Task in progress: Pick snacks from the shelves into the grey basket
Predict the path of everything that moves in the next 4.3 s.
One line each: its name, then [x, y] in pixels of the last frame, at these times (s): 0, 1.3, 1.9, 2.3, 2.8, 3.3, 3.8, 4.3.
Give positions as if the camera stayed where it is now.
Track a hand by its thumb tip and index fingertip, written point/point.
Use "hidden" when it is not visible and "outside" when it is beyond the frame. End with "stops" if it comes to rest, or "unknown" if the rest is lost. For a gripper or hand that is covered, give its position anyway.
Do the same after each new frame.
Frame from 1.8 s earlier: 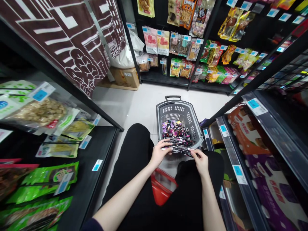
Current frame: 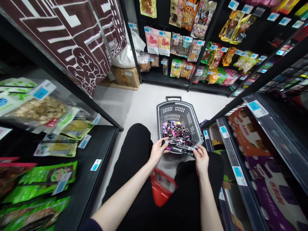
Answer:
bunch of black and purple snack sticks: [181, 148] [182, 171] [183, 148] [182, 148] [184, 144] hidden hidden hidden
left hand: [168, 142]/[168, 138] [173, 184]/[188, 167] [169, 143]/[175, 142] [172, 145]/[171, 151] [170, 144]/[170, 151] [166, 163]/[168, 161] unknown
right hand: [194, 150]/[196, 145] [193, 151]/[191, 151] [201, 149]/[196, 148] [198, 148]/[198, 156] [202, 141]/[198, 148] [262, 109]/[258, 108] [280, 106]/[289, 106] outside/[300, 110]

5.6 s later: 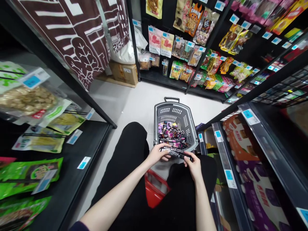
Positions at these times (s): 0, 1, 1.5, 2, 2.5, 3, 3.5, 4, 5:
bunch of black and purple snack sticks: [176, 153] [173, 152] [173, 153] [180, 153] [179, 159] [174, 162] [171, 166] [179, 160] [178, 151]
left hand: [171, 151]/[171, 146] [170, 153]/[164, 147] [162, 150]/[161, 145] [167, 154]/[169, 147] [172, 172]/[170, 167] [176, 171]/[172, 170] [177, 171]/[176, 168] [176, 169]/[175, 167] [169, 147]/[167, 146]
right hand: [184, 157]/[184, 152] [180, 156]/[186, 162] [183, 156]/[185, 157] [192, 155]/[194, 152] [185, 157]/[190, 150] [187, 155]/[188, 151] [183, 156]/[182, 154] [190, 153]/[191, 152] [193, 154]/[193, 152]

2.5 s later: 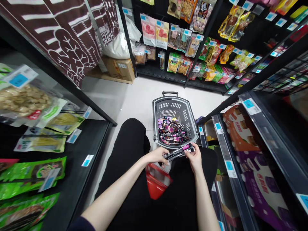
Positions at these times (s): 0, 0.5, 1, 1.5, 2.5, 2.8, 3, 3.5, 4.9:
bunch of black and purple snack sticks: [178, 153] [174, 156] [170, 160] [179, 154] [177, 145] [177, 141] [177, 144] [176, 145] hidden
left hand: [172, 165]/[170, 161] [175, 164]/[172, 163] [176, 164]/[176, 162] [175, 162]/[175, 161] [168, 141]/[166, 140] [169, 141]/[168, 138] [168, 142]/[166, 145] [165, 138]/[162, 145] [163, 182]/[164, 178]
right hand: [185, 150]/[190, 144] [186, 148]/[188, 145] [183, 149]/[182, 147] [190, 146]/[190, 145] [193, 147]/[192, 145] [192, 148]/[191, 142] [192, 146]/[190, 145] [192, 142]/[189, 145] [188, 214]/[196, 198]

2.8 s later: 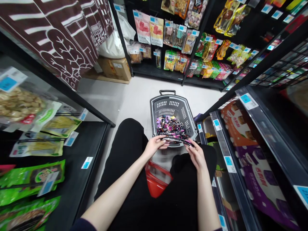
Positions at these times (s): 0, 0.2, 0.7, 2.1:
left hand: [167, 140]/[166, 137] [167, 140]/[165, 144] [163, 137]/[160, 144] [163, 181]/[164, 176]
right hand: [190, 146]/[190, 139] [191, 143]/[189, 143] [190, 139]/[188, 143] [188, 211]/[196, 195]

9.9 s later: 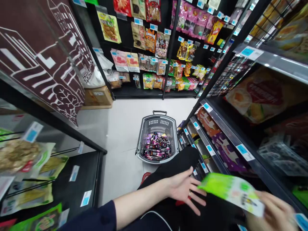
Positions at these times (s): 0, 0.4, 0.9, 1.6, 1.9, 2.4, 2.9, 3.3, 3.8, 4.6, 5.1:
green and white snack packet: [231, 191] [188, 178] [192, 160] [205, 163] [206, 167] [205, 169] [204, 168] [205, 171] [207, 170] [210, 168] [208, 164]
left hand: [193, 169]/[205, 187] [183, 181]/[187, 174] [198, 173]/[195, 163] [205, 168]/[203, 167] [206, 173]/[203, 171] [206, 176]/[204, 172] [203, 175]/[202, 172] [206, 176]/[203, 175] [205, 178]/[205, 165] [207, 170]/[208, 166] [209, 167]/[209, 163]
right hand: [245, 192]/[250, 185] [196, 166]/[198, 165] [200, 163]/[195, 160] [208, 165]/[207, 170] [209, 165]/[206, 163] [210, 164]/[206, 164] [206, 165]/[205, 165] [206, 165]/[205, 166] [209, 166]/[208, 167] outside outside

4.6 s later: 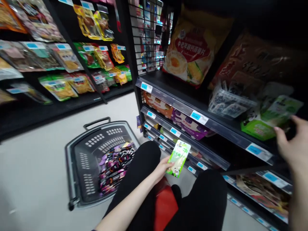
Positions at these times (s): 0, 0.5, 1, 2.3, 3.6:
green and white snack packet: [178, 158] [175, 156] [176, 155] [174, 169] [180, 170]
green and white snack packet: [280, 110] [278, 106] outside [180, 163] [183, 167]
left hand: [175, 164]/[177, 158] [176, 160]/[176, 153] [175, 162]/[178, 160] [179, 175]/[176, 173] [181, 177]/[178, 173]
right hand: [273, 128]/[289, 117] [285, 112]/[300, 100] outside [179, 164]/[178, 163] [181, 164]/[182, 161]

